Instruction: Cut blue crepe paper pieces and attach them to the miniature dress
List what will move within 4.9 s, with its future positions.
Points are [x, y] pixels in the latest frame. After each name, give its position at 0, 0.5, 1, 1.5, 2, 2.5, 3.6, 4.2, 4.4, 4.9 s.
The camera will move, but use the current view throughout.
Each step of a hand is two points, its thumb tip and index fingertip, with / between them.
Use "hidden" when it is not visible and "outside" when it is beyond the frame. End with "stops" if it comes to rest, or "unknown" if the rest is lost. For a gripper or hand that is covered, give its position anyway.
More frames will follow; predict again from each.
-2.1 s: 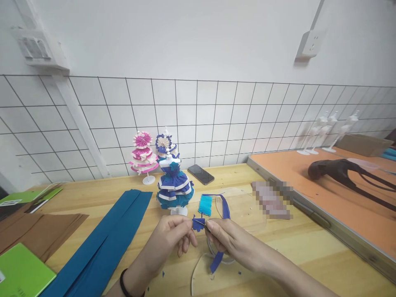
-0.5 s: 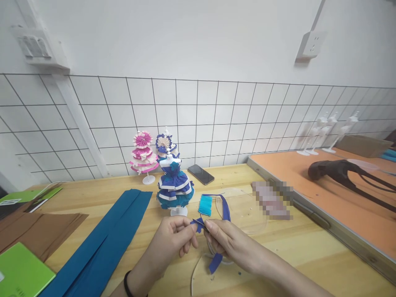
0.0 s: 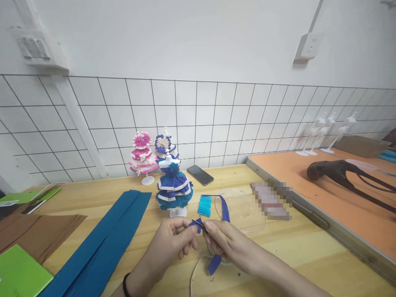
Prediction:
left hand: [199, 225]/[197, 240] [200, 227]/[200, 240] [202, 228]/[200, 243] [202, 226]/[201, 242] [203, 226]/[201, 244] [204, 227]/[202, 246] [203, 225]/[196, 234] stops

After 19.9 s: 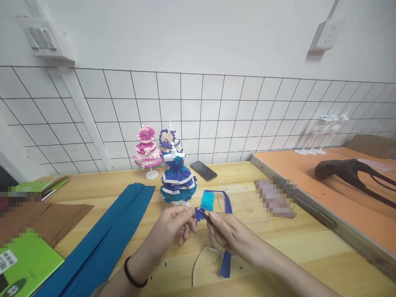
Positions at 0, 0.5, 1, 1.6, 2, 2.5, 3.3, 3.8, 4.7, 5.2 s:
left hand: [195, 208]/[197, 227] [200, 217]/[195, 228] [199, 219]/[196, 231] [196, 217]/[196, 236] [200, 218]/[196, 229] [201, 219]/[197, 228] stops

